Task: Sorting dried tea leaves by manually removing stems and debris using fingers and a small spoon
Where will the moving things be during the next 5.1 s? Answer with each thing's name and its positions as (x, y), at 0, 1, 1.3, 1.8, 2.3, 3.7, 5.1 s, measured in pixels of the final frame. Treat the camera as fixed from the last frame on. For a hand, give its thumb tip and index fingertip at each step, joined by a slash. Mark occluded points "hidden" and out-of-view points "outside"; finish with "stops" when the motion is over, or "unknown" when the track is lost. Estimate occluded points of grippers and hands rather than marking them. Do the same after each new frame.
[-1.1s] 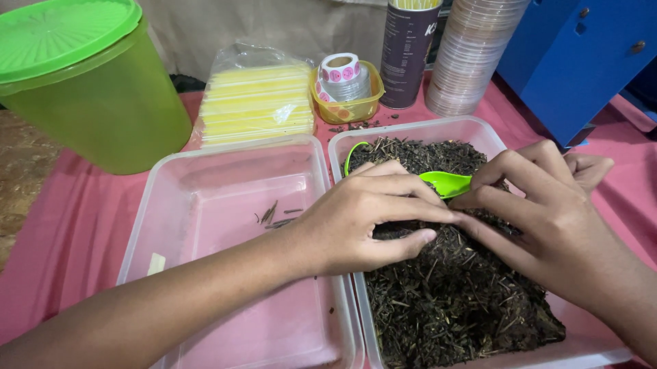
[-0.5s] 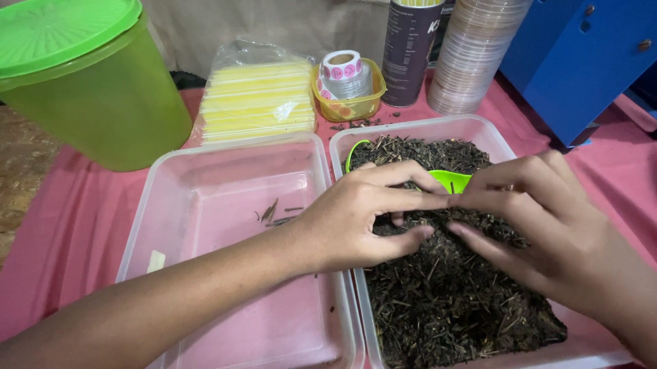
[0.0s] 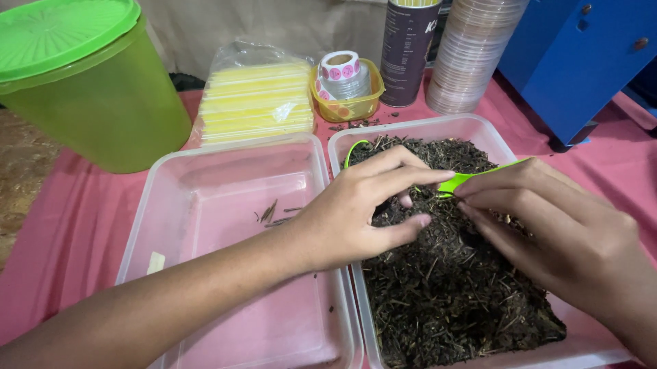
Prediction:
thin brown tea stem: hidden (446, 213) (447, 206) (443, 206) (445, 211) (447, 215) (440, 200)
left hand: (430, 220)/(452, 174) (430, 212)/(423, 213) (427, 207)/(422, 209) (424, 215)/(423, 210) (424, 210)/(421, 208) (425, 209)/(421, 206) (420, 206)/(413, 207)
right hand: (467, 219)/(470, 209) (462, 225)/(471, 217) (459, 219)/(467, 201) (458, 215)/(464, 204) (455, 225)/(460, 209) (464, 226)/(457, 207) (463, 207)/(459, 189)

